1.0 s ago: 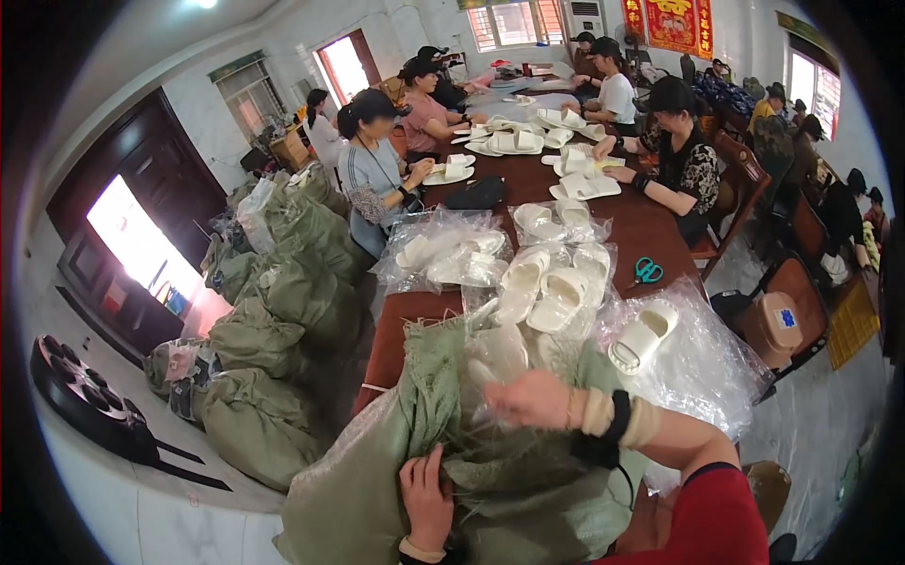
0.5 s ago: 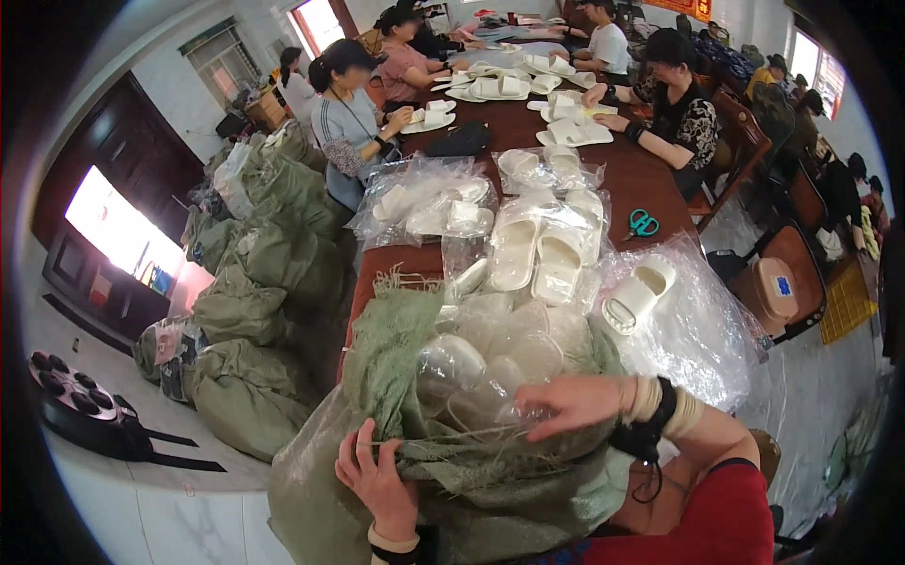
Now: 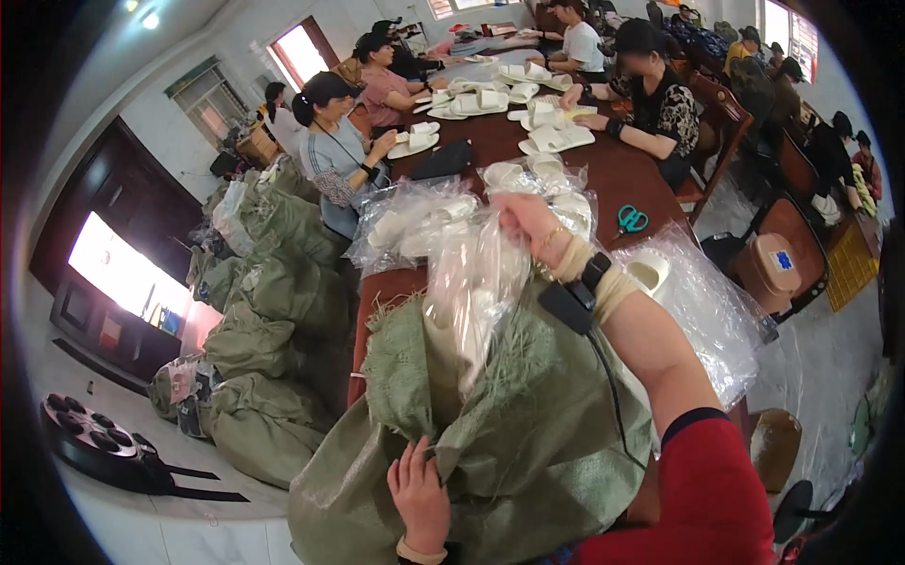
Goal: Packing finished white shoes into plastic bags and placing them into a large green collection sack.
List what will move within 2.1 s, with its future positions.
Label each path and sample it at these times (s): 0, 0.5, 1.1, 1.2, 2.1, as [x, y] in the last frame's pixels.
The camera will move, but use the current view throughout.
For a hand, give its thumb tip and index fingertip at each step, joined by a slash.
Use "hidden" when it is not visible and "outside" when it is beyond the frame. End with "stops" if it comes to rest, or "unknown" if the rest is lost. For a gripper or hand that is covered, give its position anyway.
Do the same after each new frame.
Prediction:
large green woven sack: [474, 445] [462, 477] [447, 461] [446, 457] [440, 494]
white slippers in clear plastic bag: hidden [502, 392] [472, 283] [476, 266] [509, 255]
left hand: [435, 473]/[433, 460] [425, 463]/[421, 452] [441, 481]/[448, 463] [440, 475]/[450, 456] [464, 512]/[455, 502]
right hand: [496, 197]/[500, 214] [513, 365]/[492, 346] [508, 203]/[506, 196] [516, 186]/[516, 179] [495, 444]/[483, 436]

